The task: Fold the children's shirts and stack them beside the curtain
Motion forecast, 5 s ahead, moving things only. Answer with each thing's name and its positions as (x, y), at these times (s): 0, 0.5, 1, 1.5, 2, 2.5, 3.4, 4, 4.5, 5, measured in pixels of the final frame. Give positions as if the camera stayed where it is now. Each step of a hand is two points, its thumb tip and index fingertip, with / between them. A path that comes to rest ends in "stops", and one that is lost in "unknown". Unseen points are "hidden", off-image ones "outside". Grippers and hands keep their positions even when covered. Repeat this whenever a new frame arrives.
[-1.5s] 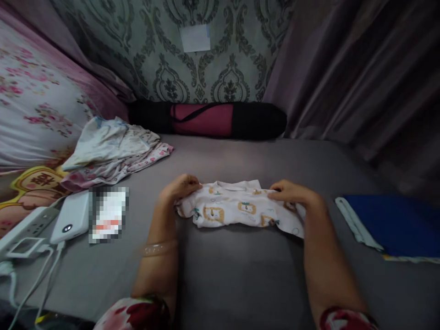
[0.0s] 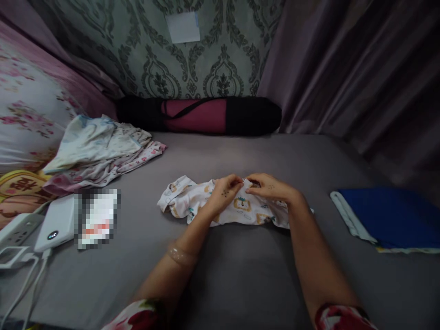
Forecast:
white lion-print children's shirt: (235, 205) (229, 204) (225, 202) (224, 201) (225, 202) (228, 195) (224, 137) (227, 149) (235, 195) (232, 177)
left hand: (242, 184)/(244, 185) (218, 188)/(219, 180) (204, 191)/(204, 190) (193, 183)/(195, 184) (189, 178)/(190, 173) (178, 165)/(182, 162) (137, 68)/(145, 83) (165, 90)/(172, 92) (180, 115)/(178, 119) (186, 123)/(190, 125)
right hand: (247, 191)/(243, 187) (248, 187)/(251, 189) (248, 189)/(248, 189) (252, 186)/(249, 186) (258, 184)/(252, 181) (276, 174)/(271, 171) (303, 73)/(299, 79) (294, 96)/(286, 98) (304, 118)/(300, 124) (311, 152)/(297, 149)

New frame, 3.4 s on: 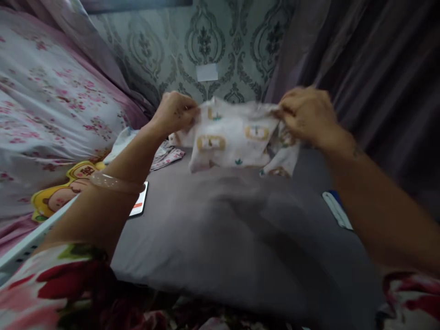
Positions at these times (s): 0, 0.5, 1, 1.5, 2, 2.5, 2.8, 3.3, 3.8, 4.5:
white lion-print children's shirt: (235, 138) (237, 145) (241, 173) (239, 157) (239, 158) (242, 148) (242, 151) (240, 175) (233, 232) (233, 218)
left hand: (193, 99)/(192, 106) (202, 110)/(204, 111) (210, 124)/(207, 126) (216, 126)/(216, 128) (216, 126)/(211, 127) (214, 118)/(213, 122) (208, 121)/(208, 123) (184, 132)/(184, 128) (167, 142)/(166, 136) (208, 172)/(209, 172)
right hand: (279, 103)/(279, 106) (278, 115)/(275, 117) (280, 125)/(282, 131) (283, 141)/(280, 144) (281, 130)/(279, 135) (274, 121)/(275, 126) (277, 122)/(276, 127) (298, 138)/(301, 135) (304, 157)/(303, 159) (258, 179)/(261, 181)

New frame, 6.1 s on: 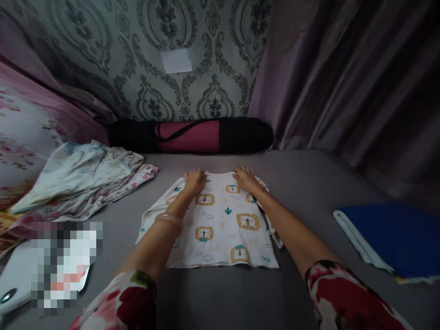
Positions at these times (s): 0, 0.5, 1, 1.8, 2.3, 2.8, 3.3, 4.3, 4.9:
left hand: (205, 176)/(204, 175) (206, 176)/(203, 172) (244, 184)/(248, 184) (248, 186)/(251, 181) (249, 186)/(252, 181) (255, 189)/(253, 180) (252, 192)/(252, 180) (256, 191)/(253, 180) (182, 197)/(181, 191)
right hand: (234, 175)/(234, 174) (255, 170)/(253, 171) (277, 222)/(282, 223) (307, 191)/(312, 192) (316, 186)/(317, 183) (321, 194)/(316, 188) (249, 184)/(248, 178) (301, 193)/(303, 185) (270, 185)/(272, 177)

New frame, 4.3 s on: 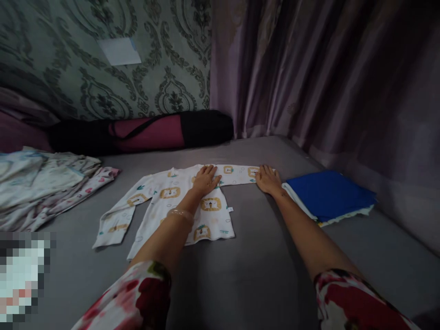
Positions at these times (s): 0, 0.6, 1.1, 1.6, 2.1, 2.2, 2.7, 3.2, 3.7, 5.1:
white lion-print children's shirt: (188, 204) (188, 204) (185, 206) (183, 204) stops
left hand: (219, 177)/(217, 168) (144, 193)/(144, 188) (112, 212)/(106, 214) (110, 225)/(105, 224) (78, 212)/(82, 208) (80, 213)/(82, 209) (70, 221)/(73, 208) (99, 207)/(106, 204) (81, 211)/(87, 200) unknown
right hand: (257, 173)/(261, 167) (231, 170)/(233, 163) (164, 185)/(165, 175) (150, 185)/(153, 177) (148, 187)/(152, 177) (147, 188)/(151, 178) (147, 188)/(149, 179) (139, 191)/(148, 179) (105, 204)/(122, 188) (202, 180)/(199, 179)

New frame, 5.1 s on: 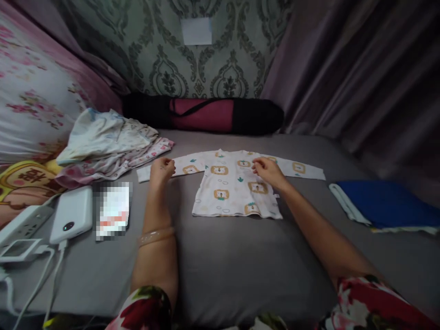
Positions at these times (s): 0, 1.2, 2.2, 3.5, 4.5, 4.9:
right hand: (254, 165)/(249, 164) (281, 210)/(277, 200) (244, 181)/(244, 170) (274, 174)/(269, 172) (281, 169)/(272, 169) (282, 163)/(276, 158)

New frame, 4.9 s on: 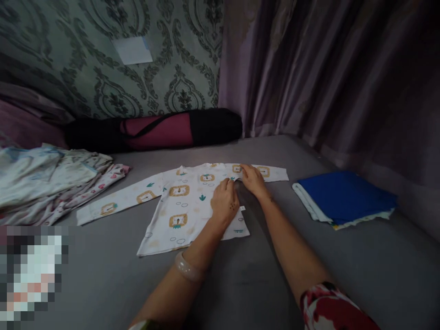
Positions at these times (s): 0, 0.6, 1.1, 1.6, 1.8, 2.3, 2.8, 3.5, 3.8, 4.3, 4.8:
white lion-print children's shirt: (195, 204) (195, 204) (195, 204) (195, 204) (195, 204) (197, 203) (199, 202) (202, 201) stops
left hand: (236, 189)/(236, 183) (241, 199)/(234, 185) unknown
right hand: (243, 171)/(238, 165) (241, 174)/(243, 169) (261, 173)/(265, 168) (263, 171)/(265, 169) (266, 171)/(268, 169) (274, 174)/(284, 171) (273, 163)/(275, 162) (262, 147)/(263, 141) (258, 146)/(259, 141) (264, 146)/(264, 142) (258, 143)/(257, 139)

